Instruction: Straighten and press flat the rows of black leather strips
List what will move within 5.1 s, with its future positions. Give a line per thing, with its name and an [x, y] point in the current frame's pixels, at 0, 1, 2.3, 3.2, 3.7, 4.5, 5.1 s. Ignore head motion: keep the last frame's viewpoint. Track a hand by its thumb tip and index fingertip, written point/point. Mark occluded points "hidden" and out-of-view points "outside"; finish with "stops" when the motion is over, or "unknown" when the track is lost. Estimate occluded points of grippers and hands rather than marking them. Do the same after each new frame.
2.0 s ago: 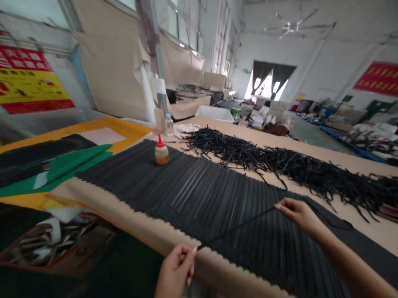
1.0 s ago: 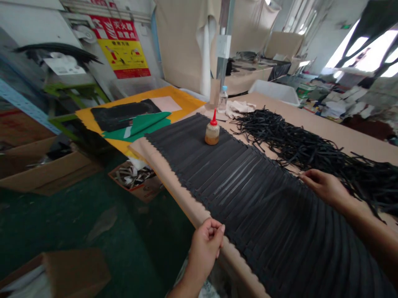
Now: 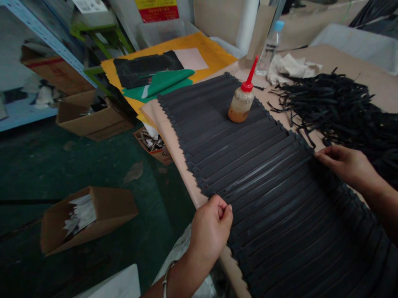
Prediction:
black leather strip: hidden hidden hidden [338, 165] [341, 229] [271, 183] [264, 174]
left hand: [228, 206]/[227, 216] [228, 207]/[226, 219] [228, 205]/[223, 215] [214, 221]/[210, 217] [291, 259]/[305, 249] [225, 205]/[225, 213] [226, 197]/[224, 208]
right hand: [314, 156]/[318, 158] [312, 152]/[316, 156] [307, 152]/[312, 158] [359, 171]/[351, 172] [306, 257]/[307, 267] [313, 169]/[315, 166] [303, 150]/[311, 154]

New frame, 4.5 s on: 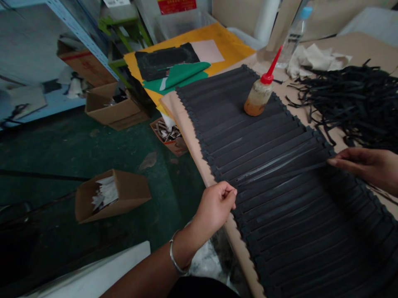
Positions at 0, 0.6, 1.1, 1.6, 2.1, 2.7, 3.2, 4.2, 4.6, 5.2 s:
black leather strip: [283, 175] [277, 167] [275, 166] [280, 167] [274, 168] [273, 166] hidden hidden hidden hidden
black leather strip: hidden hidden hidden hidden hidden hidden [341, 140] [313, 208] [286, 210] [263, 174]
left hand: [237, 191]/[236, 199] [238, 185]/[235, 195] [236, 185]/[234, 195] [236, 187]/[235, 194] [235, 185]/[232, 193] [234, 185]/[230, 188] [228, 201]/[224, 198] [293, 243]/[300, 236] [246, 210]/[251, 218] [219, 196]/[225, 193]
right hand: [330, 165]/[332, 163] [320, 146]/[328, 151] [319, 142]/[324, 147] [323, 148]/[326, 150] [318, 146]/[321, 150] [328, 140]/[328, 145] [358, 147]/[349, 142] [298, 231]/[290, 223] [253, 215]/[252, 218] [248, 178]/[249, 180]

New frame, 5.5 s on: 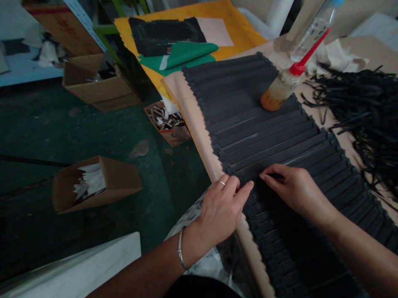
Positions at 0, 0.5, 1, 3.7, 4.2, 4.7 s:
black leather strip: [282, 173] [295, 166] [283, 164] hidden hidden hidden
left hand: [242, 195]/[252, 184] [242, 190]/[249, 181] [239, 185]/[250, 179] unknown
right hand: [261, 177]/[261, 179] [315, 160]/[317, 163] [316, 147]/[321, 153] unknown

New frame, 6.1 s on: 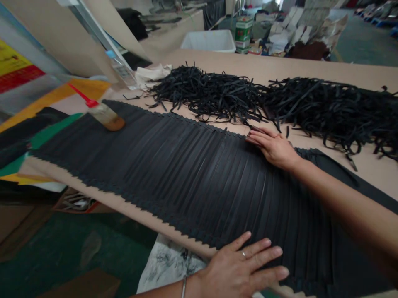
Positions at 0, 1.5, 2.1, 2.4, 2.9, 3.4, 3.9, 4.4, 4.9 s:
reddish-brown pressing block: [258, 137] [195, 146] [165, 152] [136, 170] [157, 117] [145, 146] [129, 188] [174, 164] [192, 172]
left hand: outside/[281, 274] [182, 243]/[188, 221] [159, 224]/[157, 202] [141, 215]/[135, 193] [131, 212]/[122, 191] [119, 209]/[108, 191] [60, 177]/[88, 162] [193, 150]/[204, 141] [207, 143]/[217, 132]
right hand: [257, 148]/[244, 141] [195, 160]/[187, 153] [168, 160]/[159, 152] [145, 168]/[132, 162] [156, 129]/[152, 124] unknown

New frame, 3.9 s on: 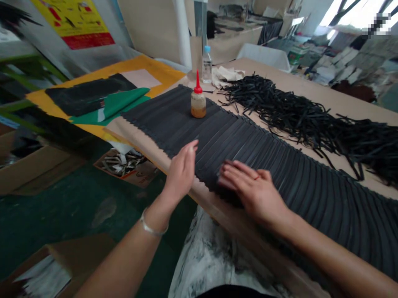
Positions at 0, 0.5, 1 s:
reddish-brown pressing block: [231, 177] [286, 170] [309, 184]
left hand: [198, 151]/[203, 142] [275, 159]/[281, 153] [297, 157]/[301, 148]
right hand: [234, 185]/[223, 171] [283, 192]/[270, 174] [304, 207]/[290, 189]

